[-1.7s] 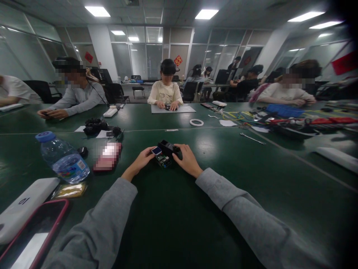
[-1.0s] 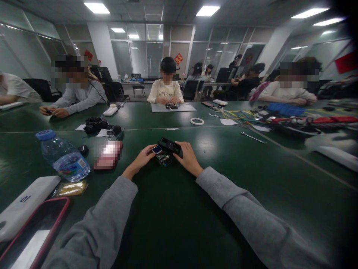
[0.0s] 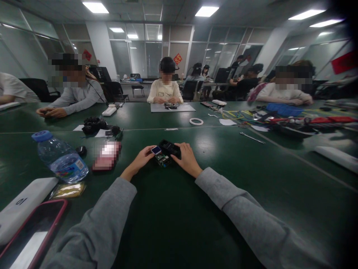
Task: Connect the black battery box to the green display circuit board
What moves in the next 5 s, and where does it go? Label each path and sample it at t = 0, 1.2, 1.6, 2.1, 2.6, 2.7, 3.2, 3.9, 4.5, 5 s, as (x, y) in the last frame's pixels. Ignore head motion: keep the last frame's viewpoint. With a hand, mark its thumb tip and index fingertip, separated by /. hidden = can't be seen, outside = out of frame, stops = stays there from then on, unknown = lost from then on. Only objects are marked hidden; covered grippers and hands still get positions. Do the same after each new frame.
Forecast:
green display circuit board: (160, 155) (157, 155) (154, 153) (152, 152) (152, 153) (152, 153) (157, 154) (161, 156) stops
left hand: (155, 153)/(157, 146) (153, 150)/(159, 142) (151, 148)/(158, 141) (149, 147)/(157, 140) (150, 148)/(157, 141) (150, 148)/(157, 140) (154, 149)/(159, 143) (157, 154)/(156, 148) stops

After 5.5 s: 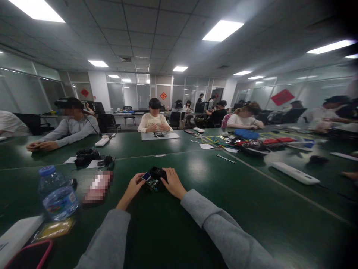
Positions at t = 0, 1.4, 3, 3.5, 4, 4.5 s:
black battery box: (158, 173) (158, 173) (214, 183) hidden hidden hidden
right hand: (163, 178)/(162, 169) (163, 178)/(162, 169) (215, 189)/(218, 179) unknown

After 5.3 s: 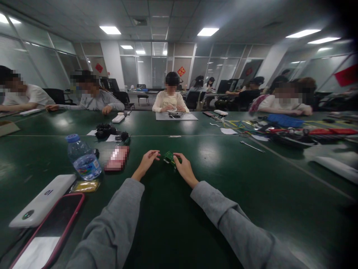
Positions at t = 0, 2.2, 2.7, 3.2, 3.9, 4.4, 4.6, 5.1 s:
left hand: (158, 152)/(159, 152) (159, 155)/(161, 155) (156, 151)/(158, 150) (158, 151)/(162, 153) (162, 154)/(164, 160) (160, 155)/(161, 152) stops

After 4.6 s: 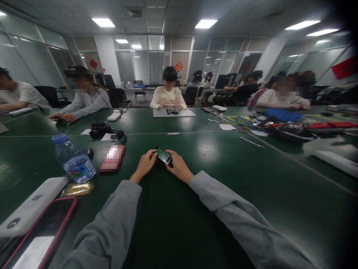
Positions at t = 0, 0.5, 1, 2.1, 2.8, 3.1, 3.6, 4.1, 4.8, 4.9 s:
black battery box: (165, 157) (165, 157) (167, 159) (170, 153) (175, 149) stops
green display circuit board: (164, 155) (163, 156) (161, 157) (160, 152) (157, 160) (156, 159) (159, 158) stops
left hand: (157, 154)/(158, 151) (157, 154)/(158, 151) (157, 155)/(160, 152) (154, 152)/(154, 153) (150, 149)/(152, 153) (150, 149)/(152, 152) stops
right hand: (168, 165)/(166, 152) (169, 165)/(166, 152) (166, 164)/(166, 153) (174, 159)/(170, 149) (178, 153)/(186, 147) (166, 162)/(167, 149) (166, 162)/(166, 154) (169, 157)/(170, 154) (164, 166)/(164, 156) (163, 168)/(163, 156)

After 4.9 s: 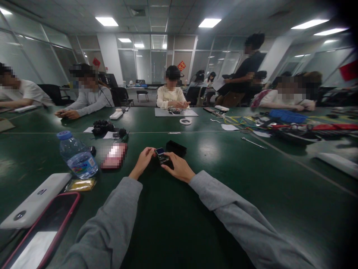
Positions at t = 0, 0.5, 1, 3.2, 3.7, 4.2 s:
right hand: (164, 166)/(164, 154) (166, 163)/(166, 153) (178, 153)/(179, 145) unknown

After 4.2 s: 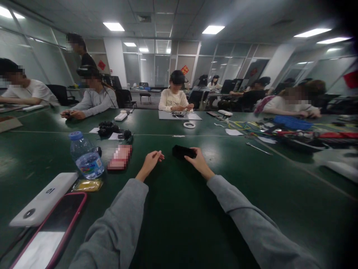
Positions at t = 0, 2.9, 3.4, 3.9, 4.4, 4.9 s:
black battery box: (184, 152) hidden hidden hidden (162, 164) (168, 156)
left hand: (161, 151)/(164, 157) (162, 154)/(164, 158) (162, 154)/(164, 159) (163, 154)/(164, 159) (158, 150)/(157, 148) (158, 150)/(159, 149)

